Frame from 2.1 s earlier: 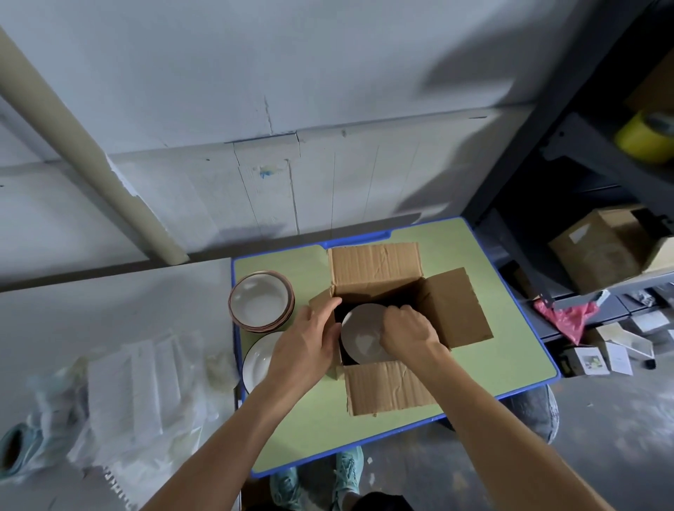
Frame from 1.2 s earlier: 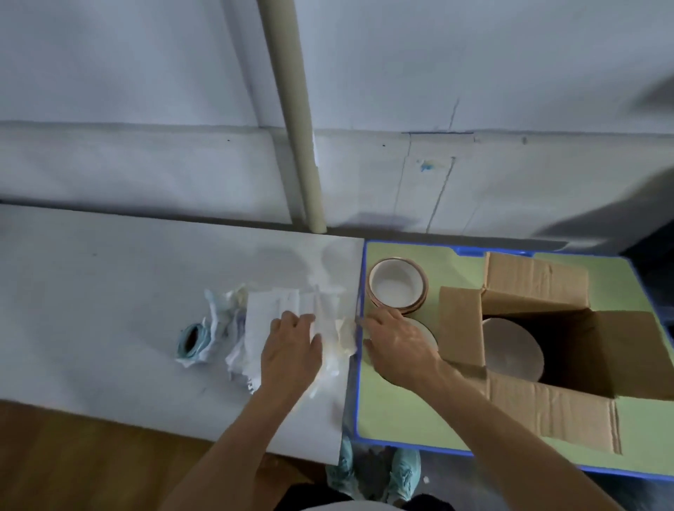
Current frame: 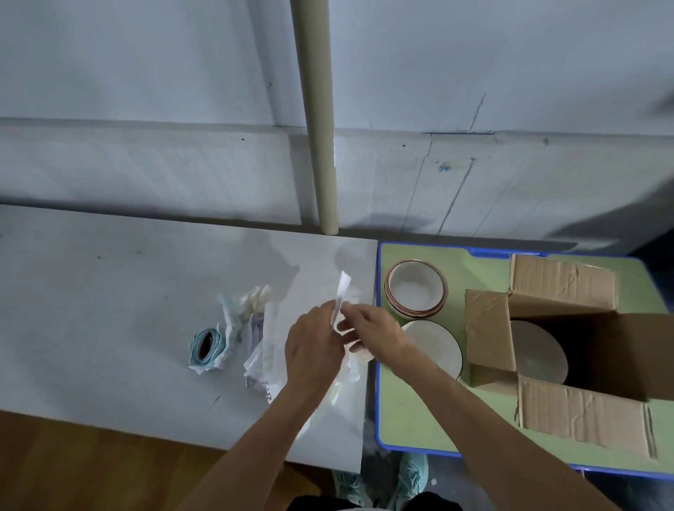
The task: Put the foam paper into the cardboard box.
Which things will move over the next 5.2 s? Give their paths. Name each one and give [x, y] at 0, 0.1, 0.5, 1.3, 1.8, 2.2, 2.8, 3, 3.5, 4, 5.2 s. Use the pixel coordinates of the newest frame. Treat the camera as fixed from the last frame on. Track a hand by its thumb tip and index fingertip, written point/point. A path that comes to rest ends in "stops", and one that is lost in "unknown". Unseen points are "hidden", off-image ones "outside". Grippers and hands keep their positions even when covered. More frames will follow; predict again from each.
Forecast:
white foam sheet: [339, 300] [332, 286] [461, 287] [541, 331] [548, 334] [538, 335] [550, 345] [549, 343] [554, 344] [554, 339] [531, 329]
left hand: [330, 326]/[336, 310] [356, 322]/[360, 309] [497, 338]/[486, 314] [558, 361]/[545, 351] [561, 364]/[535, 352] [569, 372]/[532, 366] [547, 354]/[530, 347] [518, 337]/[518, 330] [531, 316]/[539, 318] [523, 324]/[520, 325] [521, 361]/[521, 357]
right hand: [343, 306]/[337, 323] [362, 295]/[352, 313] [502, 307]/[495, 316] [584, 348]/[579, 334] [584, 362]/[575, 334] [531, 366]/[522, 348] [561, 358]/[550, 348] [547, 367]/[541, 371] [541, 368]/[538, 375] [535, 355]/[531, 356] [537, 352]/[523, 341]

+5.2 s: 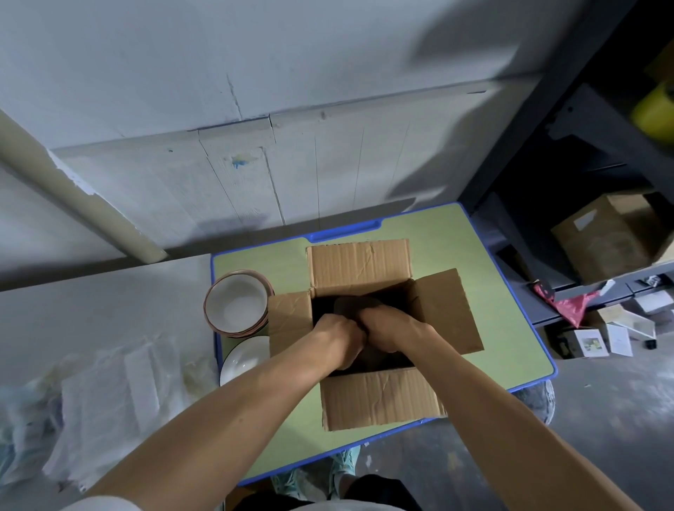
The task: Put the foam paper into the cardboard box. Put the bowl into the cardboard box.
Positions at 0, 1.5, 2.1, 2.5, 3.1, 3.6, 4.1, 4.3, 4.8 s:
white foam sheet: [356, 311] [350, 329] [355, 327] [347, 319] [353, 318] [359, 338] [327, 355] stops
left hand: [345, 350]/[351, 343] [333, 347]/[328, 350] [351, 349]/[349, 344] [360, 350]/[357, 348] [361, 355]/[359, 351] [336, 338]/[343, 332] [249, 347]/[259, 322] [226, 365]/[232, 342] [225, 378]/[226, 357]
right hand: [364, 333]/[356, 322] [367, 353]/[355, 324] [379, 334]/[362, 316] [375, 321]/[377, 316] [388, 326]/[382, 311] [385, 324]/[375, 310] [304, 342]/[290, 331] [259, 370]/[239, 350] [264, 413]/[250, 384]

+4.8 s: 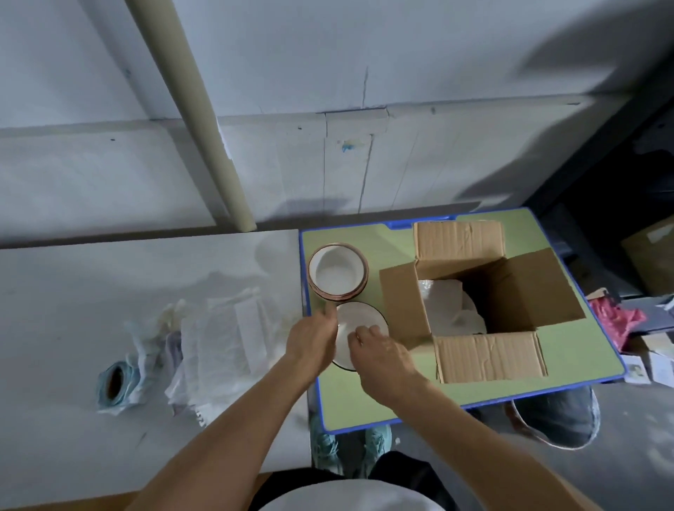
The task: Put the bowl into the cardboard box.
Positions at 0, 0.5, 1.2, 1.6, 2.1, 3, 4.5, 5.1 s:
white dark-rimmed bowl: [355, 330] [333, 347] [448, 299] [493, 306] [527, 312] [492, 295] [456, 308] [450, 305]
left hand: [329, 332]/[329, 315] [301, 333]/[308, 318] [418, 264]/[418, 256] [456, 261]/[471, 269] [458, 286]/[457, 287] [446, 225]/[455, 221] [434, 310]/[436, 310] [412, 284]/[413, 275]
right hand: [371, 365]/[356, 340] [361, 373]/[357, 342] [492, 301]/[490, 289] [547, 303]/[537, 279] [575, 297]/[558, 271] [531, 277]/[514, 259] [489, 299]/[482, 277] [460, 279]/[454, 271]

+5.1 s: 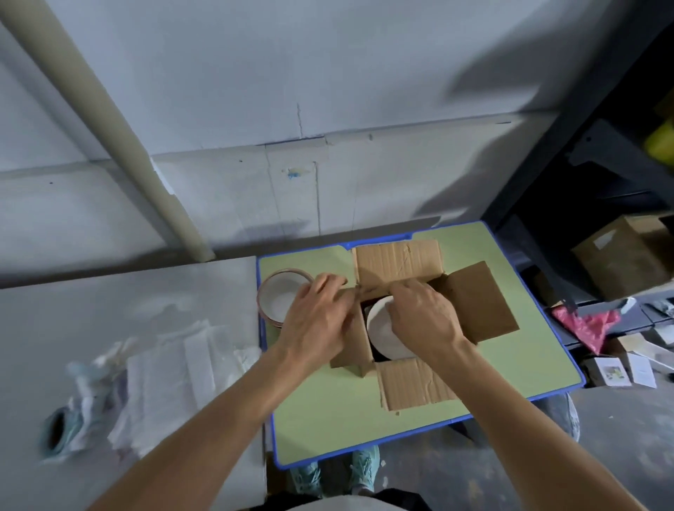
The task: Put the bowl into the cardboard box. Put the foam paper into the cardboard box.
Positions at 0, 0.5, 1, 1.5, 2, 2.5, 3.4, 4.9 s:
stack of small brown-rimmed bowls: [284, 295] [284, 295] [286, 297] [289, 297] [287, 296] [277, 257] [279, 246] [293, 271]
white dark-rimmed bowl: hidden hidden hidden hidden hidden [274, 307] [279, 299] [288, 340]
left hand: [344, 310]/[348, 300] [217, 372]/[220, 363] [270, 299]/[253, 294] [260, 296]/[253, 289] [260, 299]/[255, 287] [248, 261]/[240, 255] [256, 254]/[248, 251] [209, 367]/[181, 372]
right hand: [395, 302]/[391, 293] [274, 346]/[272, 344] [301, 337]/[319, 301] [306, 350]/[315, 352] [294, 314]/[313, 306] [285, 278]/[305, 261] [299, 316]/[310, 281] [280, 367]/[264, 342]

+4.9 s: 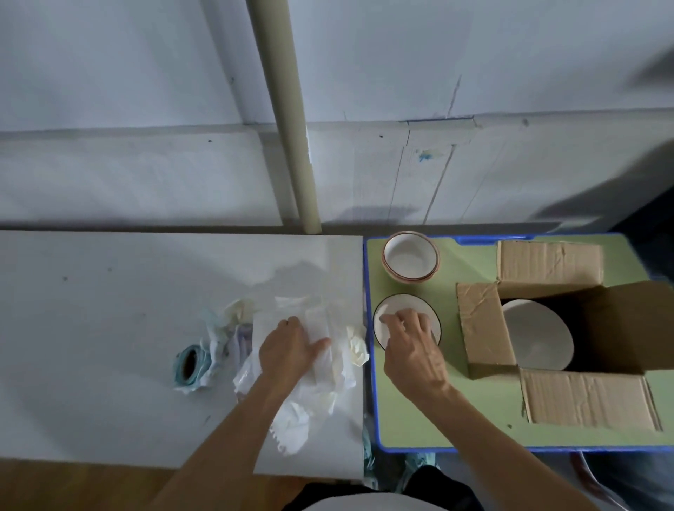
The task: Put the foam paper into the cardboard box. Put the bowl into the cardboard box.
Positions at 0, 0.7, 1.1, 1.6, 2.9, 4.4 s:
white foam sheet: [305, 335] [324, 296] [417, 281] [565, 294] [568, 328] [568, 343]
left hand: [327, 336]/[299, 336] [357, 345]/[373, 345] [392, 289]/[389, 271] [508, 273]/[521, 257] [518, 321]/[519, 311] [383, 314]/[384, 304]
right hand: [403, 351]/[387, 323] [371, 314]/[369, 312] [457, 307]/[449, 303] [586, 338]/[595, 303] [574, 342]/[557, 324] [442, 333]/[429, 321]

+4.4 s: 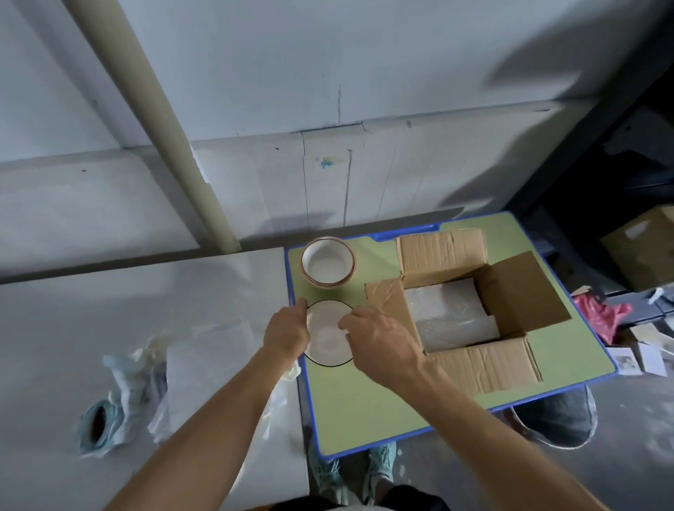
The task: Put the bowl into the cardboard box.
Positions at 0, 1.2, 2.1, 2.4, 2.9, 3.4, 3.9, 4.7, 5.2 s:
white dark-rimmed bowl: [329, 333] [466, 295] [448, 314] [448, 315] [447, 314] [447, 313] [486, 274] [497, 275] [487, 273]
white foam sheet: [450, 314] [450, 314] hidden hidden hidden hidden [458, 319] [467, 326] [452, 313]
left hand: [304, 325]/[305, 315] [434, 277]/[428, 266] [421, 303]/[419, 301] [412, 307]/[420, 299] [412, 295]/[422, 292] [419, 292]/[425, 291] [431, 290]/[436, 287] [440, 317]/[443, 307] [436, 330]/[431, 330]
right hand: [354, 335]/[343, 325] [513, 298]/[507, 285] [481, 305]/[472, 291] [481, 312]/[474, 293] [483, 310]/[473, 295] [482, 301]/[474, 278] [538, 266]/[523, 248] [554, 265]/[536, 247] [544, 266]/[527, 250]

